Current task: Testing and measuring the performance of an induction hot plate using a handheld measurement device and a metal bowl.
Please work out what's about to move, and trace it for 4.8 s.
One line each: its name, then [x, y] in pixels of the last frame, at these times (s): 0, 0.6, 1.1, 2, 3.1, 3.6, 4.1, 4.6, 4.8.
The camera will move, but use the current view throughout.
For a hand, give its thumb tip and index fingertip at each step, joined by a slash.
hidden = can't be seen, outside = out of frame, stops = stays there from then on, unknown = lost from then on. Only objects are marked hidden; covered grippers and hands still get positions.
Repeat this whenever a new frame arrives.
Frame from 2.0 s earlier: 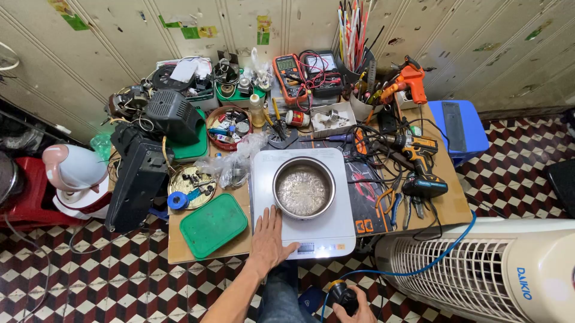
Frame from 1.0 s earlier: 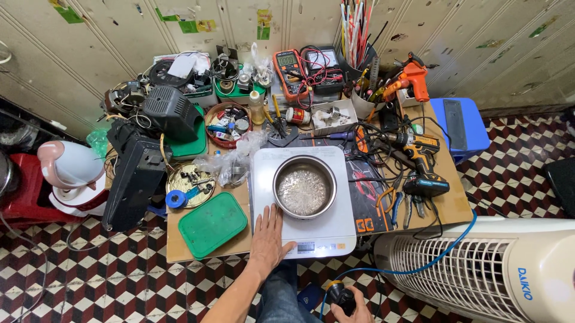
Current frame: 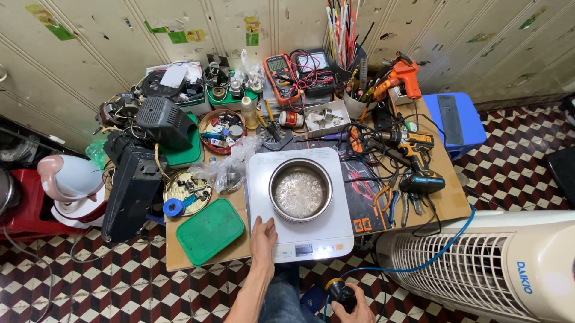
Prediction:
black and yellow flashlight with blue cable: [341, 294] [338, 289] [334, 293] [341, 287] [329, 283] [335, 283] [341, 278] [328, 274] [325, 275]
left hand: [264, 226]/[259, 218] [308, 258]/[305, 251] [307, 257]/[303, 247] [321, 252]/[318, 248] [318, 248]/[315, 247] [317, 266]/[317, 265] [266, 247]/[265, 243] [267, 250]/[258, 218] [264, 251]/[259, 218]
right hand: [335, 302]/[347, 283] [331, 302]/[344, 281] [325, 306]/[340, 284] [332, 295]/[347, 279] [322, 292]/[336, 276] [325, 290]/[340, 277] [335, 285]/[348, 271] [319, 278]/[335, 269] [317, 280]/[333, 271]

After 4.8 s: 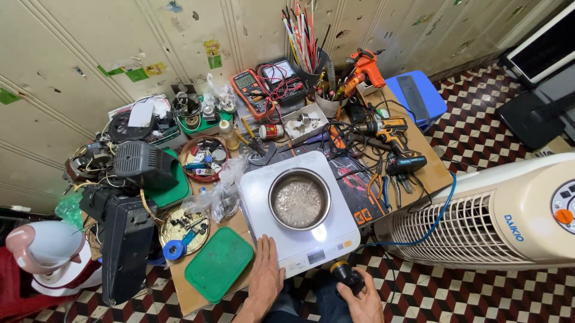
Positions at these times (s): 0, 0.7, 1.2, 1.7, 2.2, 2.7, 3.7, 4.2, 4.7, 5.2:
black and yellow flashlight with blue cable: [347, 276] [346, 212] [346, 214] [351, 247] [354, 255] [355, 263] [358, 272] [352, 273] [342, 274] [340, 253]
left hand: [282, 270]/[269, 238] [283, 273]/[270, 240] [275, 248]/[267, 234] [272, 210]/[269, 208] [259, 213]/[260, 212] [271, 210]/[269, 210] [260, 212]/[261, 212] [288, 272]/[276, 239] [287, 275]/[276, 240] [262, 216]/[268, 214]
right hand: [341, 285]/[352, 270] [339, 219]/[354, 203] [340, 221]/[355, 206] [344, 253]/[360, 241] [347, 262]/[359, 250] [349, 271]/[362, 258] [351, 280]/[363, 268] [346, 281]/[359, 270] [337, 284]/[348, 270] [332, 262]/[351, 241]

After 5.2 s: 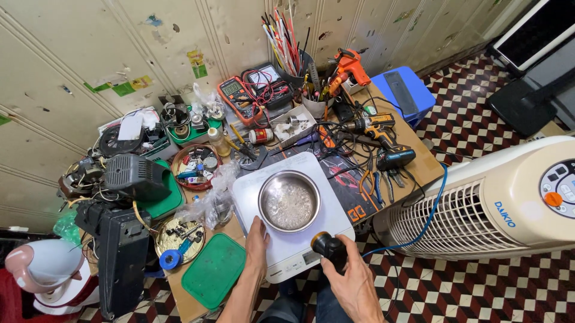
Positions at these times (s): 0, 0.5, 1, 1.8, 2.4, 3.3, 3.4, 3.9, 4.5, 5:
black and yellow flashlight with blue cable: [330, 249] [326, 234] [328, 239] [331, 244] [348, 271] [364, 284] [368, 280] [369, 278] [359, 274] [353, 273]
left hand: [255, 219]/[262, 218] [254, 212]/[266, 211] [266, 216]/[256, 212] [247, 242]/[266, 253] [276, 259]/[278, 264] [305, 271]/[261, 258] [305, 269]/[260, 272] [327, 255]/[325, 256] [326, 251]/[323, 253] [326, 250]/[325, 253]
right hand: [322, 258]/[341, 236] [320, 245]/[337, 221] [323, 250]/[339, 226] [324, 253]/[344, 232] [346, 279]/[361, 261] [364, 296]/[370, 274] [368, 290]/[374, 268] [369, 287]/[374, 270] [359, 285]/[364, 264] [353, 284]/[357, 265]

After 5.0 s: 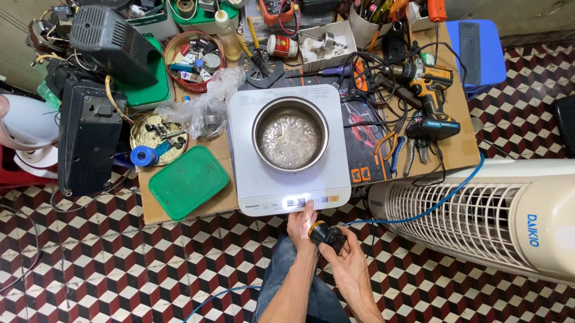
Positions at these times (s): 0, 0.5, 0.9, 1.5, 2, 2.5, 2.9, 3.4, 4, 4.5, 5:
black and yellow flashlight with blue cable: [327, 236] [328, 237] [328, 239] [330, 239] [329, 238] [329, 239] [330, 240] [327, 234] [317, 233] [319, 229] [319, 228]
left hand: [309, 202]/[307, 204] [309, 202]/[307, 205] [308, 202]/[306, 204] [311, 203]/[309, 204] [312, 203]/[308, 203] [315, 207]/[309, 206] [274, 241]/[272, 240] [251, 215]/[245, 202] [260, 214]/[250, 184] [257, 218]/[251, 185] [255, 220]/[251, 185]
right hand: [322, 247]/[335, 229] [324, 247]/[338, 230] [324, 248]/[339, 230] [324, 249]/[340, 231] [324, 248]/[339, 231] [324, 249]/[338, 232] [326, 249]/[338, 232] [324, 244]/[338, 228] [312, 242]/[325, 229] [314, 237]/[328, 224] [313, 235]/[329, 223]

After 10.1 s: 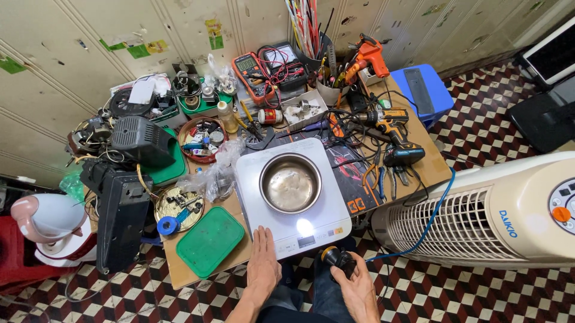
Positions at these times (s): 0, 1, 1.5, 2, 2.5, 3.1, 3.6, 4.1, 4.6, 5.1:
black and yellow flashlight with blue cable: [339, 259] [368, 265] [360, 257] [354, 253] [356, 252] [359, 256] stops
left hand: [273, 265]/[265, 230] [325, 247]/[322, 243] [325, 236]/[324, 237] [329, 232]/[331, 236] [324, 233]/[324, 237] [323, 232]/[325, 235] stops
right hand: [334, 268]/[346, 254] [363, 272]/[378, 263] [357, 267]/[366, 251] [352, 264]/[357, 247] [354, 262]/[360, 245] [357, 266]/[362, 250] stops

